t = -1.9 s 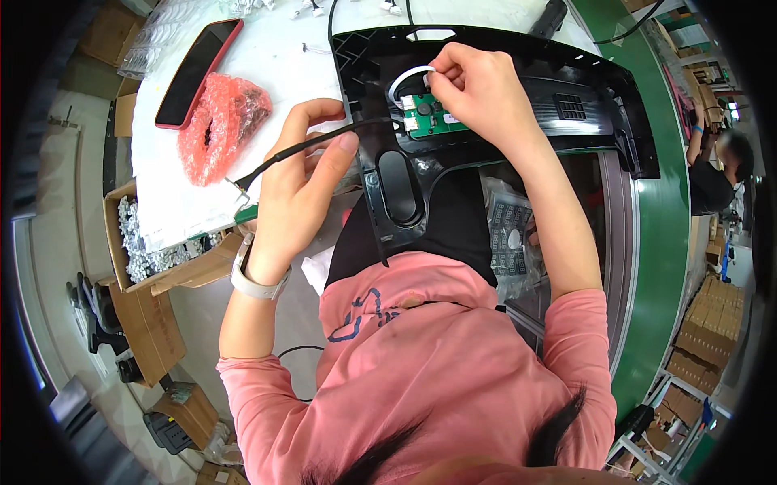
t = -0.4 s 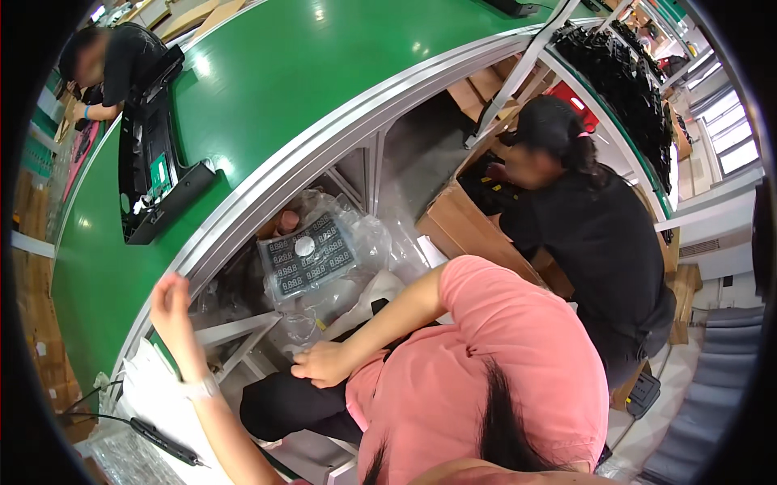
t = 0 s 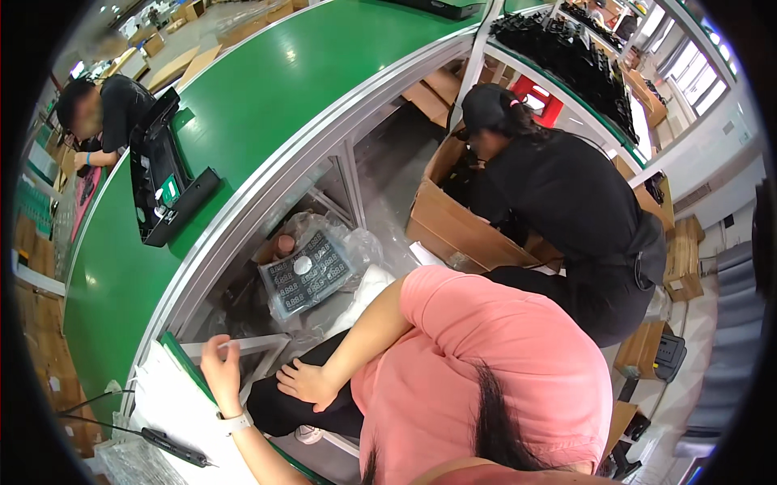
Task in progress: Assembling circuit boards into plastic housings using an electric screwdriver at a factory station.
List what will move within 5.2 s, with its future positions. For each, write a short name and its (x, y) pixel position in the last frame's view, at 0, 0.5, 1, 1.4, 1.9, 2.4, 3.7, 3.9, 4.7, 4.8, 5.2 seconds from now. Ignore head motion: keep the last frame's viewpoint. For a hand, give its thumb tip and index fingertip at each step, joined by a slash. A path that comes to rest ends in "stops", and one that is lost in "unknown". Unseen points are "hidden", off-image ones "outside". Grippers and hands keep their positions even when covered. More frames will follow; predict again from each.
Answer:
black plastic housing with green board: hidden hidden hidden hidden hidden hidden (132, 215) (132, 216) (269, 416) (277, 449) (262, 454)
left hand: (233, 344)/(225, 340) (264, 361)/(252, 352) (255, 357)/(243, 351) (171, 374)/(176, 373) outside unknown
right hand: (318, 410)/(280, 384) (315, 400)/(280, 372) (324, 390)/(287, 372) (152, 336)/(94, 184) (152, 394)/(55, 229) unknown

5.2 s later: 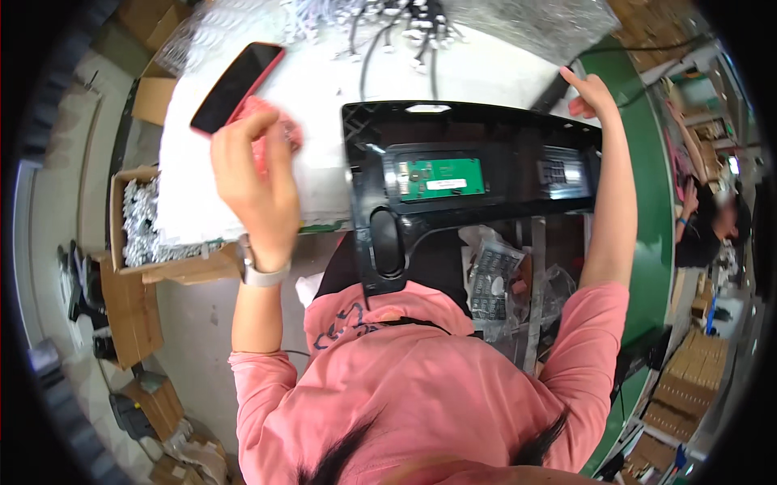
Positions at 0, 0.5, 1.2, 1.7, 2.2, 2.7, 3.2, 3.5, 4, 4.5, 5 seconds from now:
black electric screwdriver: (552, 92) (583, 76) (687, 194) (655, 219) (658, 217) (669, 205) (655, 222) (652, 234) (615, 213) (575, 136) (524, 115)
small green circuit board: hidden hidden hidden hidden hidden hidden hidden hidden (449, 107) (437, 150) (428, 154)
left hand: (284, 132)/(272, 108) (235, 158)/(238, 146) (353, 148)/(353, 147) (476, 218)/(478, 211) (488, 224)/(493, 203) outside outside outside (433, 100)/(429, 96) (438, 138)/(439, 132) (419, 136)/(461, 143)
right hand: (557, 71)/(568, 86) (596, 49)/(583, 56) (714, 181)/(669, 77) (699, 238)/(698, 185) (692, 226)/(685, 179) (675, 225)/(664, 185) (663, 235)/(653, 201) (669, 249)/(659, 208) (659, 243)/(643, 175) (641, 162)/(589, 91) (529, 84)/(509, 44)

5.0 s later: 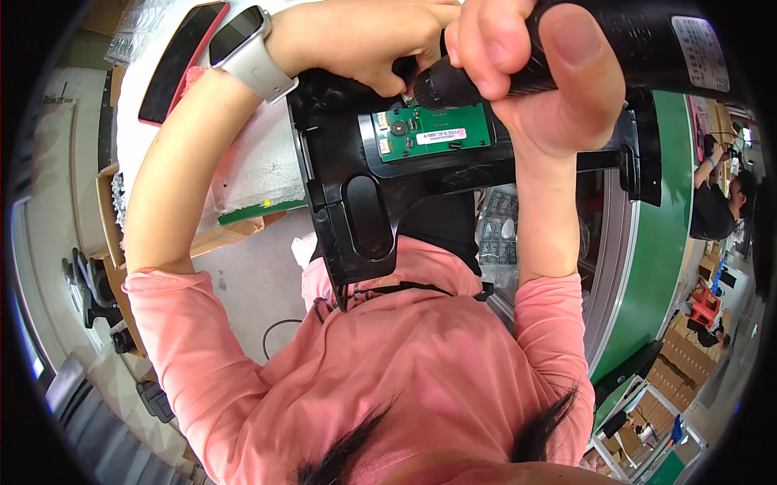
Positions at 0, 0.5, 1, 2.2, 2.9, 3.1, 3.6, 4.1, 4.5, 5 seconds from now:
black electric screwdriver: (571, 55) (559, 49) (484, 43) outside (573, 23) stops
black cable with white connectors: hidden hidden hidden hidden hidden hidden hidden outside (607, 47) (458, 149)
short white ribbon cable: hidden hidden hidden hidden hidden outside outside outside (524, 6) (379, 123)
left hand: (397, 78)/(455, 84) (395, 90)/(453, 87) (392, 90)/(431, 75) (388, 87)/(418, 78) outside outside outside outside (526, 46)/(536, 6) (351, 119)/(358, 114)

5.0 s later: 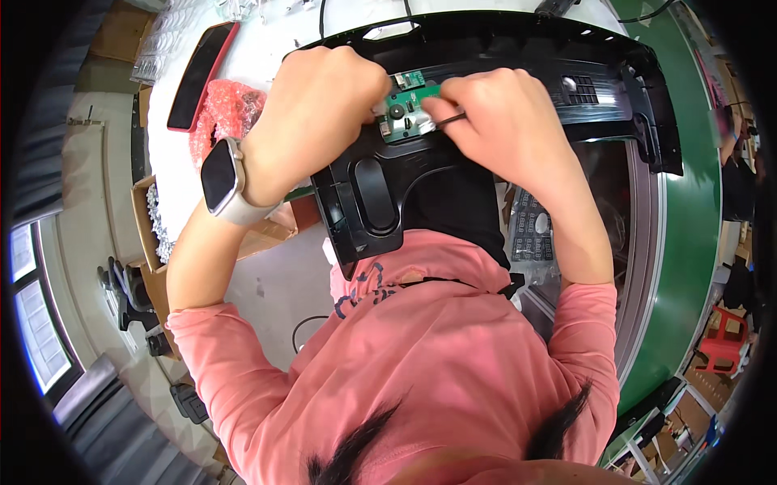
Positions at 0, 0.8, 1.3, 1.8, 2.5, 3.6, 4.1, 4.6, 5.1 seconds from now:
black plastic housing with green board: (480, 67) (480, 67) (480, 67) (480, 67) (480, 67) (480, 67) (480, 67) (480, 67) (484, 88)
black cable with white connectors: (452, 119) (503, 103) (466, 4) (171, 85) (226, 118) (268, 125) stops
short white ribbon cable: (379, 107) (383, 99) outside (398, 75) (375, 124) (390, 72) (378, 79) stops
left hand: (353, 105)/(358, 101) (376, 88)/(381, 74) (488, 6)/outside (492, 40)/(483, 26) (347, 124)/(346, 116) (337, 149)/(333, 138) (332, 167)/(323, 159) (310, 180)/(295, 161) (339, 114)/(308, 72)
right hand: (443, 99)/(472, 109) (450, 80)/(463, 70) (475, 26)/outside (506, 54)/(519, 47) (480, 91)/(484, 86) (435, 52)/(443, 51) (418, 69)/(410, 61) (419, 65)/(418, 62) (480, 119)/(489, 117)

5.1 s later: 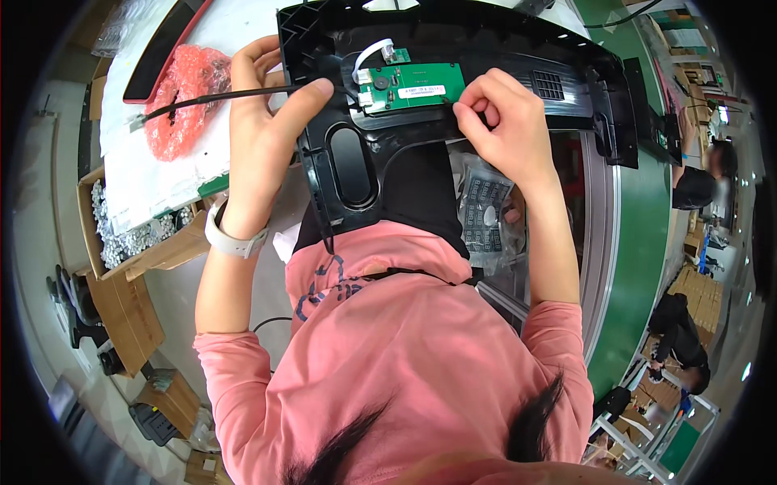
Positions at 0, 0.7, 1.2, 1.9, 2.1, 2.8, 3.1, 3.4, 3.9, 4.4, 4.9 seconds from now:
black plastic housing with green board: (467, 73) (472, 79) (475, 75) (492, 87) (477, 88) (691, 170) (697, 192) stops
black plastic housing with green board: (656, 115) (656, 115) (656, 115) (652, 153) (652, 155) (709, 284) (692, 244) (538, 49) (470, 79) stops
black electric screwdriver: (534, 5) (534, 5) (534, 5) (534, 5) (534, 5) (534, 5) (534, 5) (534, 5) (534, 5) outside outside
left hand: (323, 83)/(290, 41) (307, 78)/(277, 60) (312, 80)/(278, 61) (305, 79)/(278, 55) (267, 94)/(240, 62) (657, 142)/(619, 90) (634, 81)/(619, 88) outside (236, 48)/(209, 29) (172, 113)/(171, 102) (171, 94)/(170, 98)
right hand: (458, 103)/(467, 101) (474, 211)/(498, 217) (452, 123)/(449, 113) (668, 104)/(689, 110) (653, 174)/(655, 181) (685, 297)/(688, 291) (702, 251)/(708, 244) (643, 126)/(645, 112) (560, 3)/(555, 5) outside outside

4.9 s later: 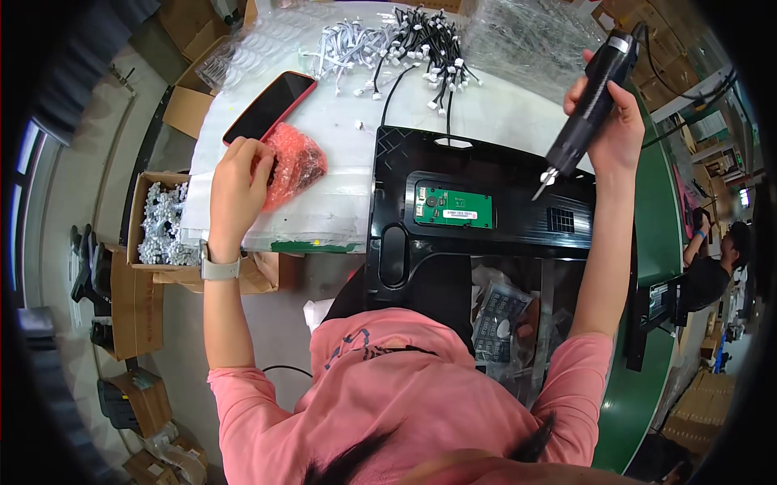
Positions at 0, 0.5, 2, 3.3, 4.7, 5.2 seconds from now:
black electric screwdriver: (591, 107) (593, 229) (662, 260) (591, 245) (534, 152) (529, 148)
left hand: (271, 157)/(269, 160) (429, 223)/(429, 219) outside (420, 98)/(418, 95) (443, 169)/(452, 165) (437, 173)/(455, 165)
right hand: (609, 83)/(580, 54) (700, 278)/(696, 184) (679, 281)/(671, 248) (656, 262)/(633, 200) (543, 119)/(527, 98) (530, 110)/(515, 90)

